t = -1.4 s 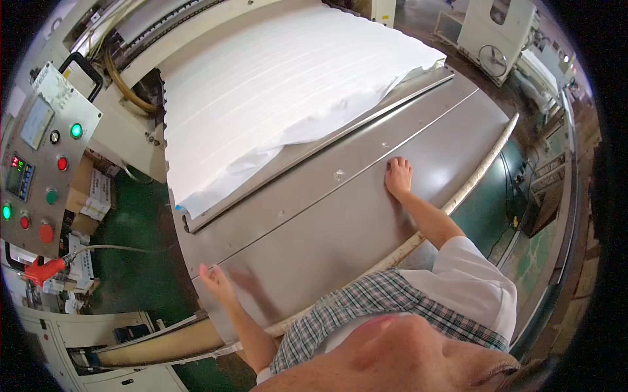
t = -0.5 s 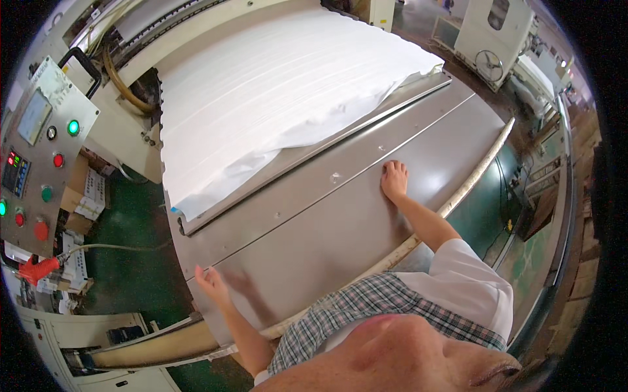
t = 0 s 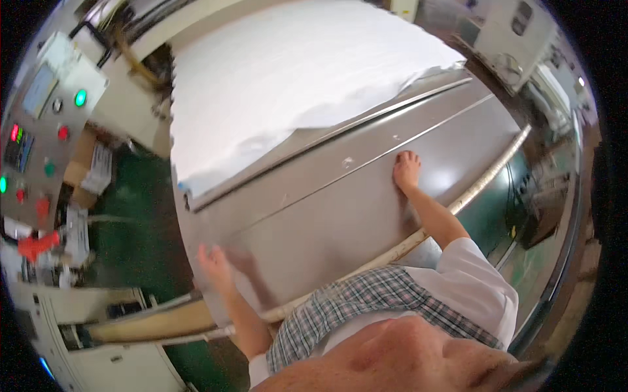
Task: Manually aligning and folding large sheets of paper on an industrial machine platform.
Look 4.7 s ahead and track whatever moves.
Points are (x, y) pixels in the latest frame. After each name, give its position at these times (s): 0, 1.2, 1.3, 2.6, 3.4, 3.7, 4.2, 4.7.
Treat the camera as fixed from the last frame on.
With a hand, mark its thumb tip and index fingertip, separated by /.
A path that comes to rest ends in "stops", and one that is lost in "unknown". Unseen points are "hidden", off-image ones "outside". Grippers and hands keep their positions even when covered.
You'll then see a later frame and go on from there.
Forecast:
long white folded paper bundle: (304, 115) (304, 115) (304, 115) (304, 115) (314, 121) (302, 128) (313, 128) (346, 123)
left hand: (216, 248)/(205, 245) (201, 186)/(188, 197) (202, 187)/(189, 198) (176, 164)/(180, 161) (262, 145)/(249, 128) (255, 160)/(242, 134) (238, 172)/(223, 144) (209, 197)/(197, 170)
right hand: (400, 164)/(402, 156) (410, 161)/(410, 153) (411, 162)/(410, 153) (416, 164)/(415, 154) (413, 161)/(412, 153) (323, 132)/(318, 124) (316, 102)/(319, 96) (441, 84)/(422, 66)

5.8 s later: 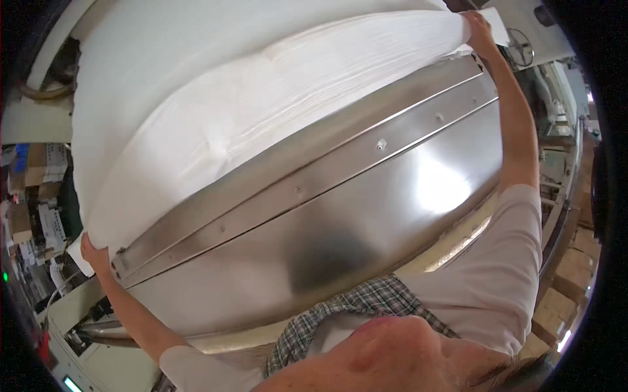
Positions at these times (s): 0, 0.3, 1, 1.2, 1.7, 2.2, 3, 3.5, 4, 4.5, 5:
long white folded paper bundle: (260, 103) (291, 190) (314, 291) (305, 282) (292, 249) (271, 312) (186, 330) (249, 303) (286, 264) (328, 252) (338, 243)
left hand: (99, 246)/(82, 234) (98, 276)/(82, 271) (176, 327)/(163, 316) (166, 327)/(158, 311) (157, 282)/(157, 272) (295, 283)/(292, 274) (121, 301)/(119, 300) (159, 288)/(160, 288) (174, 283)/(169, 280) (179, 279)/(171, 276) (186, 274)/(176, 268)
right hand: (461, 32)/(458, 13) (507, 69)/(505, 52) (501, 159)/(494, 146) (502, 154)/(491, 133) (491, 105)/(481, 99) (342, 242)/(328, 240) (294, 265)/(282, 263) (334, 244)/(325, 234) (360, 208)/(346, 198) (459, 129)/(457, 109) (467, 98)/(464, 92)

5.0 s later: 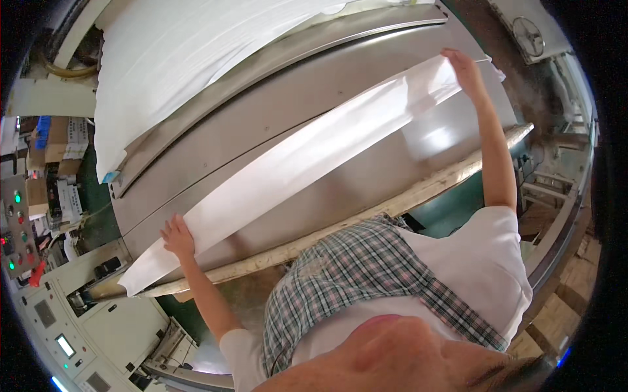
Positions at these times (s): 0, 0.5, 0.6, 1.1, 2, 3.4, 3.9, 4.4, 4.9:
long white folded paper bundle: (289, 162) (272, 179) (264, 193) (200, 262) (122, 299) (71, 287) (71, 287) (71, 287) hidden
long white folded paper bundle: (226, 54) (226, 54) (226, 54) (226, 54) (226, 54) (218, 77) (230, 69) (221, 84) (240, 72)
left hand: (178, 222)/(171, 218) (180, 223)/(173, 222) (170, 238)/(161, 235) (183, 261)/(169, 258) (191, 275)/(186, 271) (99, 166)/(104, 162) (131, 146)/(123, 131) (140, 161)/(127, 140) (127, 170)/(115, 151)
right hand: (444, 56)/(442, 52) (423, 66)/(423, 66) (421, 87)/(415, 80) (365, 166)/(347, 148) (188, 212)/(193, 208) (221, 157)/(222, 156) (216, 158)/(219, 155) (126, 144)/(126, 131) (260, 40)/(262, 15)

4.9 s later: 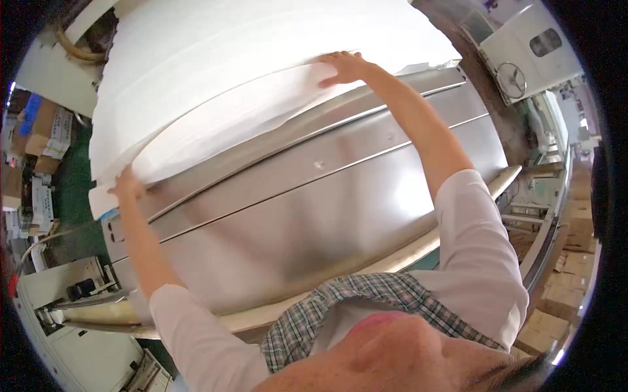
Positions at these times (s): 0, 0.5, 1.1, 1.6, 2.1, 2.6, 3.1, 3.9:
long white folded paper bundle: (260, 103) (297, 91) (303, 88) (304, 83) (322, 188) (326, 203) (310, 181) (283, 180)
left hand: (141, 192)/(127, 166) (132, 205)/(119, 186) (126, 206)/(121, 185) (120, 189)/(108, 178) (173, 257)/(162, 245) (174, 276)/(170, 259) (184, 219)/(187, 215) (259, 216)/(251, 205)
right hand: (323, 83)/(323, 57) (435, 73)/(418, 49) (435, 65)/(425, 48) (459, 57)/(456, 40) (467, 126)/(463, 116) (466, 140)/(459, 127) (460, 113)/(455, 110) (298, 180)/(295, 174)

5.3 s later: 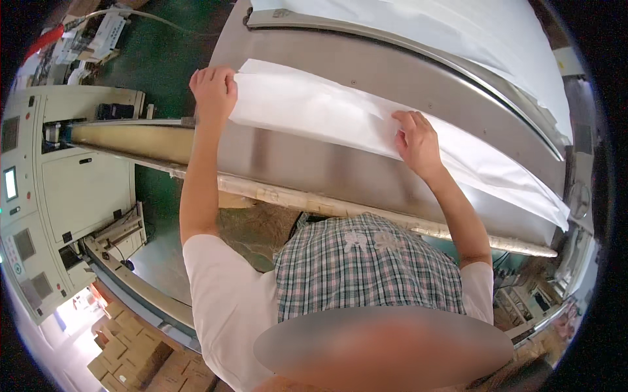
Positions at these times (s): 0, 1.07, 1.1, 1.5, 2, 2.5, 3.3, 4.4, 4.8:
long white folded paper bundle: (407, 132) (400, 134) (400, 133) (398, 131) (404, 132) (423, 167) (498, 175) (493, 184) (464, 219)
left hand: (229, 78)/(230, 73) (235, 111)/(237, 106) (230, 109)/(232, 104) (225, 88)/(220, 89) (245, 67)/(236, 70) (228, 117)/(225, 117) (332, 115)/(316, 103) (355, 127)/(338, 120) (350, 169)/(341, 150)
right hand: (403, 133)/(398, 117) (390, 139)/(388, 134) (390, 139)/(388, 134) (391, 140)/(389, 136) (390, 139)/(390, 134) (452, 180)/(454, 166) (540, 192)/(543, 183) (544, 172)/(542, 169) (515, 206)/(511, 195)

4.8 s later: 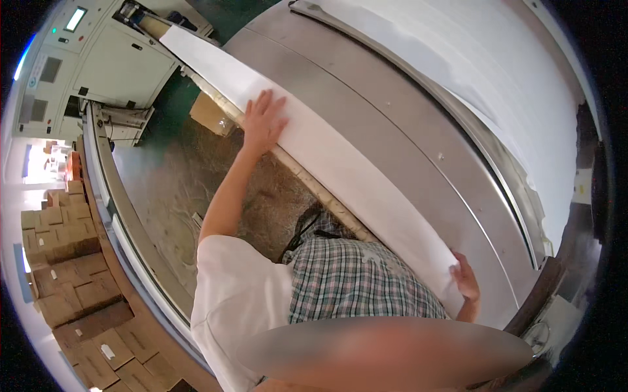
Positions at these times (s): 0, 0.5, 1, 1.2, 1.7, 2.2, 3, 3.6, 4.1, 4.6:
long white folded paper bundle: (319, 147) (240, 99) (176, 46) outside outside outside outside outside hidden hidden
long white folded paper bundle: (486, 98) (486, 98) (486, 98) (486, 98) (486, 98) (435, 82) (439, 95) (410, 78) (435, 97) (436, 115)
left hand: (282, 115)/(282, 96) (285, 130)/(288, 116) (260, 105)/(263, 99) (265, 49)/(269, 46) outside outside (355, 24)/(372, 7) (341, 27)/(357, 6) (319, 18)/outside (293, 11)/outside
right hand: (454, 268)/(454, 255) (355, 168)/(357, 161) (375, 101)/(378, 102) (414, 115)/(417, 119) (410, 121)/(414, 124) (413, 121)/(416, 124) (406, 83)/(409, 88) (421, 45)/(433, 49) (503, 165)/(515, 137) (539, 234)/(549, 211)

